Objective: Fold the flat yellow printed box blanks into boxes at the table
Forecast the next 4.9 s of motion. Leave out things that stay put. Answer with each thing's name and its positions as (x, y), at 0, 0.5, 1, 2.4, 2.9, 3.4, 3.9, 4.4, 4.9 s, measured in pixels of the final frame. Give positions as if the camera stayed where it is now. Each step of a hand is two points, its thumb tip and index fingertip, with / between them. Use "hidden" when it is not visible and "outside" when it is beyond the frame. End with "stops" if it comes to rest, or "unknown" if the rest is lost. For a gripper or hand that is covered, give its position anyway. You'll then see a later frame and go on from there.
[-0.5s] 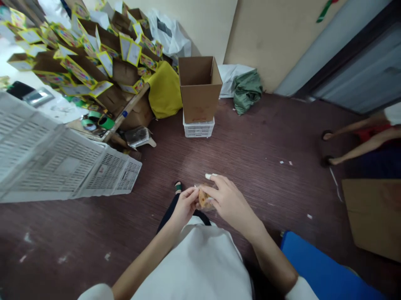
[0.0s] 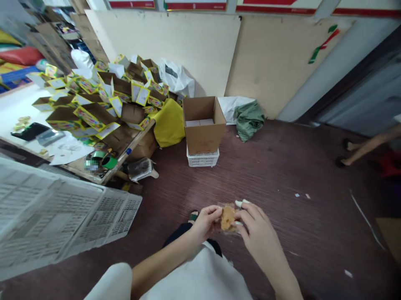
round golden cookie in clear wrapper: (228, 218) (247, 179) (302, 153) (352, 112) (374, 101) (394, 92) outside outside (386, 66)
left hand: (224, 210)/(223, 216) (245, 172)/(243, 177) (303, 148)/(296, 153) (350, 111)/(351, 109) unknown
right hand: (243, 220)/(236, 221) (259, 180)/(250, 173) (310, 156)/(307, 155) unknown

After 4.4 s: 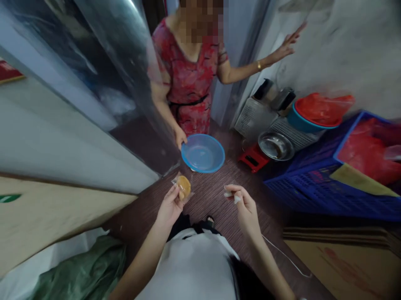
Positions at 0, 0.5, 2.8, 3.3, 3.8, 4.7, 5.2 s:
round golden cookie in clear wrapper: (183, 187) (150, 161) (121, 64) (123, 47) (108, 32) (109, 26) (108, 24)
left hand: (180, 187)/(178, 183) (147, 159)/(146, 158) (122, 67)/(120, 62) (121, 48)/(121, 47) (107, 35)/(108, 37) (107, 24)/(110, 28) (105, 22)/(108, 25)
right hand: (236, 190)/(225, 188) (162, 164)/(159, 164) unknown

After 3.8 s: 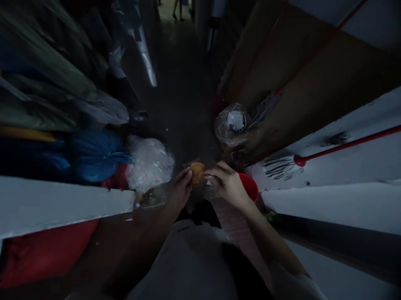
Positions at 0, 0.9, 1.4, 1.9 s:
round golden cookie in clear wrapper: (197, 172) (206, 99) (203, 80) (206, 79)
left hand: (192, 171)/(191, 170) (203, 94)/(204, 100) (201, 78)/(202, 81) unknown
right hand: (208, 176)/(202, 175) (211, 100)/(210, 99) (206, 83)/(203, 85) (206, 80)/(203, 82)

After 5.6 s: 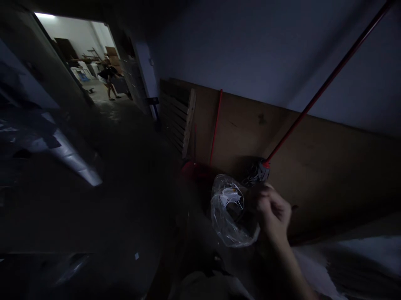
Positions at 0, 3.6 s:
left hand: (183, 218)/(189, 213) (171, 224)/(177, 216)
right hand: (252, 195)/(247, 202) (229, 211)/(228, 206)

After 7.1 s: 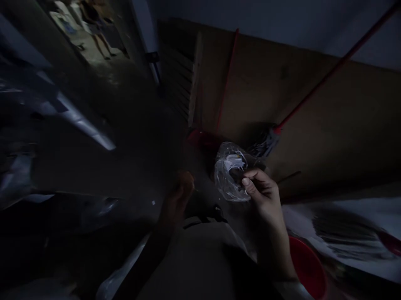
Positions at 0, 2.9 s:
left hand: (181, 186)/(179, 176) (172, 171)/(177, 165)
right hand: (239, 179)/(240, 184) (200, 167)/(203, 171)

